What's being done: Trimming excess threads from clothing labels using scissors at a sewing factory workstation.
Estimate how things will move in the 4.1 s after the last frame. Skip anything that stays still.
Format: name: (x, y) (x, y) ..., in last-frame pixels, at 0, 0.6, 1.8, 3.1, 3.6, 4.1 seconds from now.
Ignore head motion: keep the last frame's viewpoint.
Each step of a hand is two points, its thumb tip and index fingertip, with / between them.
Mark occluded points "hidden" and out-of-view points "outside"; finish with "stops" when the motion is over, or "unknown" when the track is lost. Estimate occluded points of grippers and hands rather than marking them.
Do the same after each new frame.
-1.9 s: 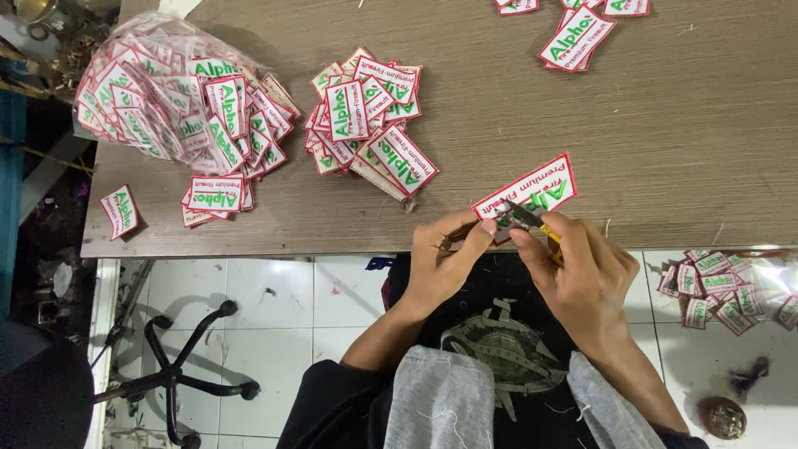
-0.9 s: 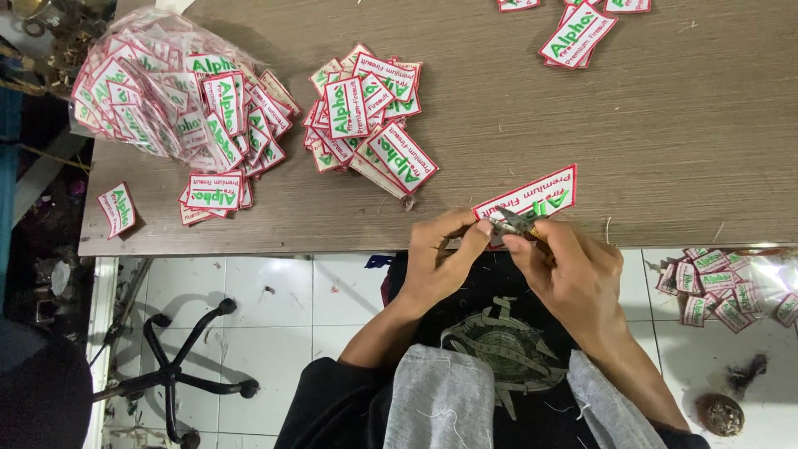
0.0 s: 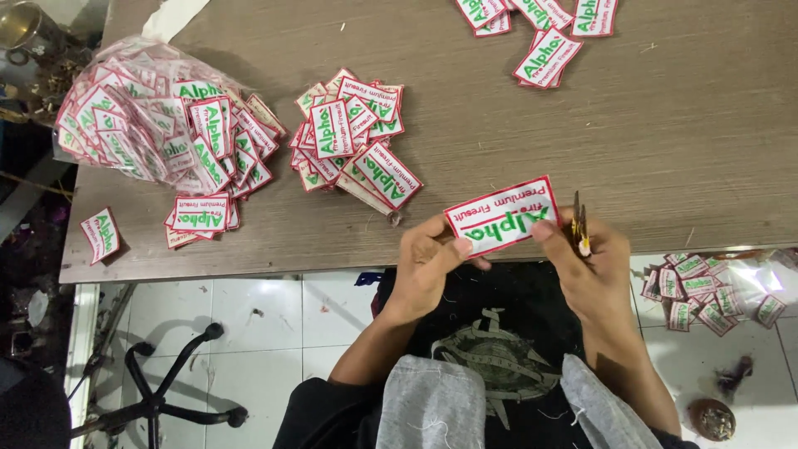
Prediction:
yellow-handled thread snips: (579, 228) (569, 239) (539, 242) (590, 183) (592, 182) (510, 213)
red-bordered white Alpha label: (503, 216) (491, 228) (475, 238) (519, 66) stops
red-bordered white Alpha label: (388, 173) (388, 173) hidden (388, 166) (341, 166) (464, 198)
left hand: (477, 239)/(482, 222) (494, 234)/(492, 214) (389, 174)/(391, 151) (412, 181)/(353, 143) (313, 165)/(308, 154) (406, 173)/(418, 173)
right hand: (531, 219)/(536, 229) (517, 227)/(532, 232) (501, 241)/(505, 240) (568, 167)/(566, 192) (572, 173)/(571, 185) (465, 208)/(476, 205)

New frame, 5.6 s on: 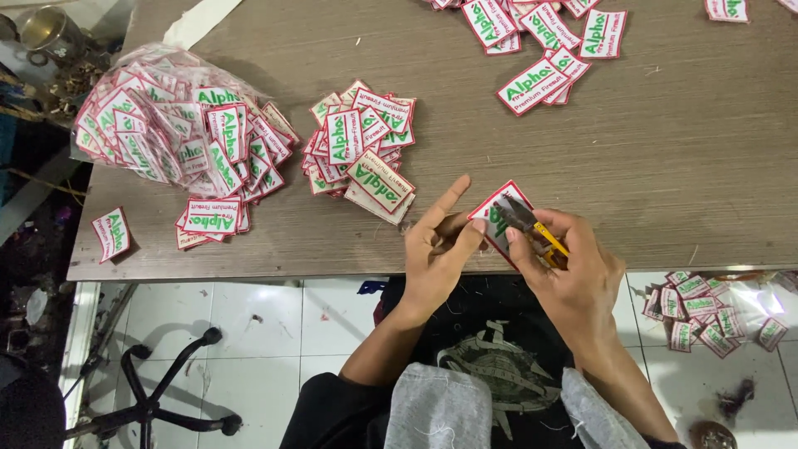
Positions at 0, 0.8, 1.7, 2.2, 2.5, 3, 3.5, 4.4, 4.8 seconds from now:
yellow-handled thread snips: (536, 228) (527, 230) (531, 221) (544, 236) (529, 233) (521, 240) (531, 250) (527, 233) (526, 236)
red-bordered white Alpha label: (509, 222) (497, 235) (502, 234) (498, 232) (498, 236) (499, 249) (502, 262) (495, 242) (497, 236)
right hand: (513, 231)/(540, 216) (509, 237)/(532, 220) (505, 224)/(535, 212) (519, 240)/(551, 229) (509, 239)/(537, 223) (508, 247)/(532, 230) (503, 230)/(503, 218) (513, 236)/(535, 225) (508, 239)/(534, 230)

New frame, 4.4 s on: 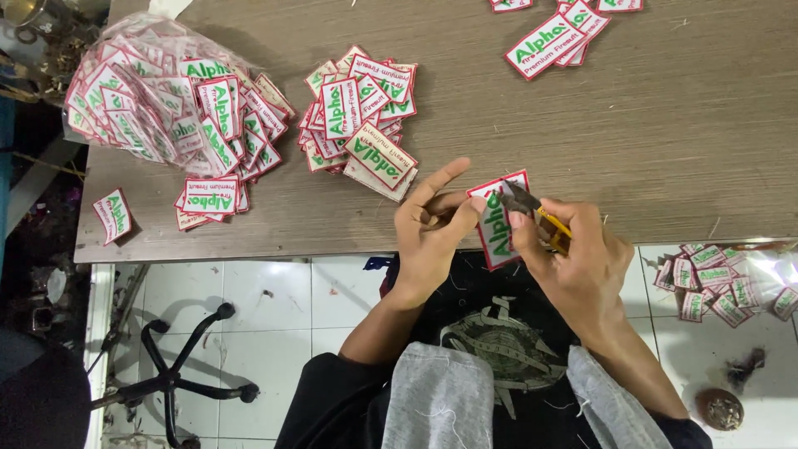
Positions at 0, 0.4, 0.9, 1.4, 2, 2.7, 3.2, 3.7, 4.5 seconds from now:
yellow-handled thread snips: (536, 210) (535, 212) (525, 213) (556, 200) (567, 198) (561, 216) (576, 210) (570, 210) (590, 205)
red-bordered white Alpha label: (501, 220) (503, 213) (497, 213) (500, 219) (494, 226) (504, 235) (513, 227) (506, 226) (515, 201)
left hand: (480, 201)/(465, 164) (483, 202)/(465, 164) (477, 201)/(457, 166) (477, 200)/(457, 166) (476, 205)/(467, 184) (490, 212)/(487, 196) (507, 229)/(500, 203) (488, 193)/(485, 190) (486, 207)/(491, 209)
right hand: (521, 213)/(544, 201) (515, 216)/(544, 206) (506, 217)/(535, 208) (529, 206)/(561, 184) (554, 202)/(572, 192) (530, 211)/(536, 213) (535, 201)/(539, 202) (530, 203)/(535, 211) (535, 198)/(549, 205)

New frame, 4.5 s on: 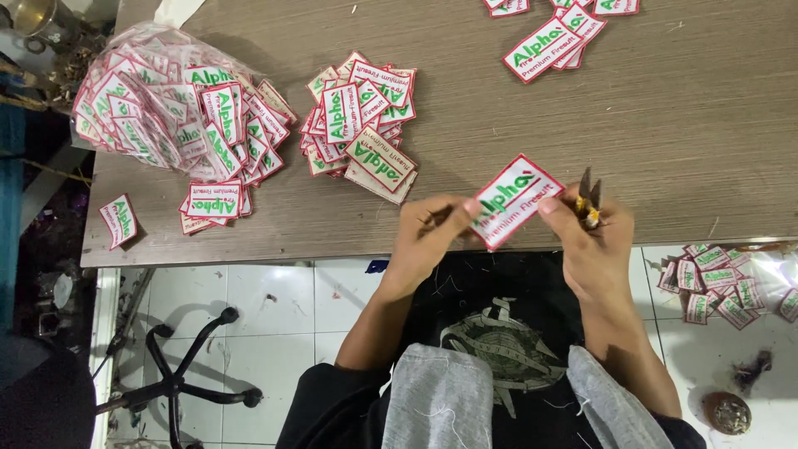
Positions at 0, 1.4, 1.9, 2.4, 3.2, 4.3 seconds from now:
yellow-handled thread snips: (587, 206) (522, 217) (527, 219) (530, 224) (588, 223) (603, 215)
red-bordered white Alpha label: (512, 202) (509, 204) (517, 204) (519, 209) (523, 219) (510, 212)
left hand: (484, 207)/(489, 210) (486, 210)/(488, 198) (487, 212)/(489, 202) (494, 213)/(494, 202) (453, 178)/(460, 174) (470, 205)/(482, 203)
right hand: (533, 199)/(547, 206) (502, 222)/(530, 209) (504, 227)/(537, 210) (514, 228)/(539, 219) (555, 205)/(575, 242) (588, 229)/(601, 204)

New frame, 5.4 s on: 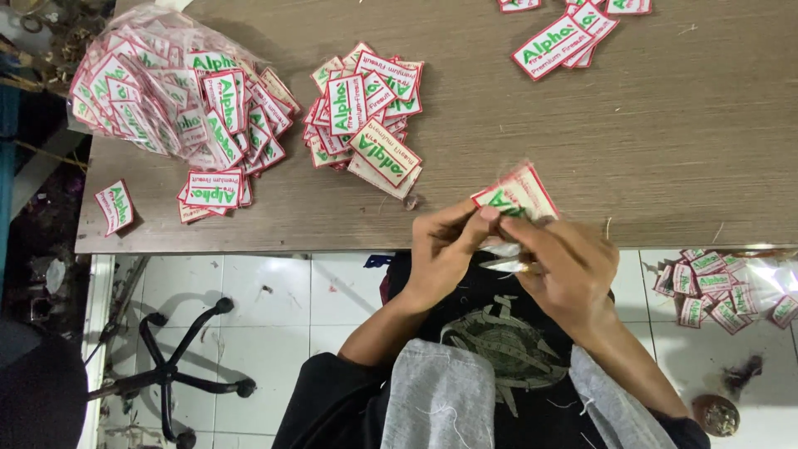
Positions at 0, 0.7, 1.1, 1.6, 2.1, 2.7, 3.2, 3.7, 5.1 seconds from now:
yellow-handled thread snips: (521, 264) (547, 231) (552, 233) (555, 236) (551, 238) (557, 233) (579, 233) (579, 209) (602, 225)
red-bordered white Alpha label: (515, 206) (488, 252) (490, 257) (502, 257) (503, 260) (505, 261) (505, 253) (516, 214) (515, 212)
left hand: (500, 213)/(506, 197) (484, 224)/(483, 243) (488, 227)/(494, 240) (498, 230)/(503, 241) (499, 232)/(504, 241) (499, 235)/(511, 237) (499, 224)/(505, 218) (495, 228)/(502, 211) (497, 258)/(497, 214)
right hand: (511, 243)/(513, 231) (518, 238)/(555, 230) (535, 242)/(561, 236) (533, 231)/(547, 242) (532, 235)/(546, 246) (536, 231)/(550, 239) (534, 222)/(548, 238) (576, 215)/(574, 229) (560, 214)/(556, 227)

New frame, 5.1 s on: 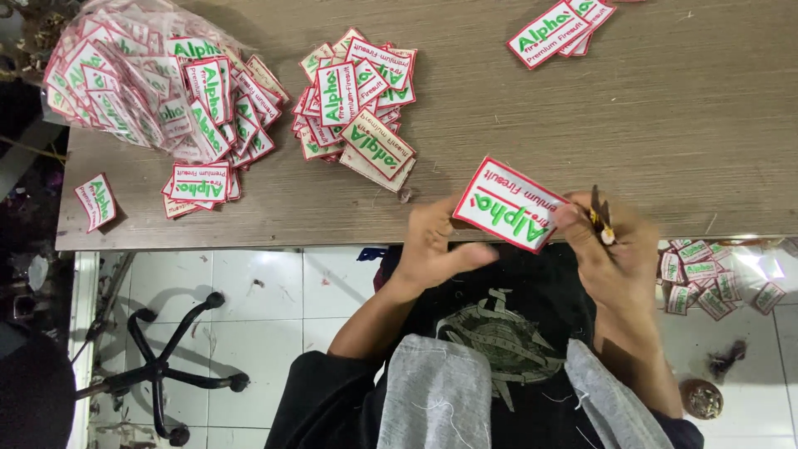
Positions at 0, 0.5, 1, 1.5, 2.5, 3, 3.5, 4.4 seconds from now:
yellow-handled thread snips: (600, 217) (553, 217) (535, 219) (563, 227) (579, 202) (576, 211) (580, 211) (547, 229)
red-bordered white Alpha label: (511, 205) (490, 219) (511, 246) (496, 223) (481, 199) (484, 207) (482, 212) (492, 207)
left hand: (494, 252)/(493, 207) (479, 197)/(482, 194) (513, 218)/(517, 213) (491, 196)/(495, 189) (484, 204)/(484, 205) (491, 210)/(481, 201) (489, 213)/(482, 212) (485, 211)/(480, 224)
right hand: (557, 207)/(553, 220) (543, 216)/(533, 209) (533, 215)/(524, 243) (536, 220)/(543, 242) (556, 215)/(589, 209) (548, 219)/(586, 215) (567, 224)/(577, 228) (525, 238)/(560, 240)

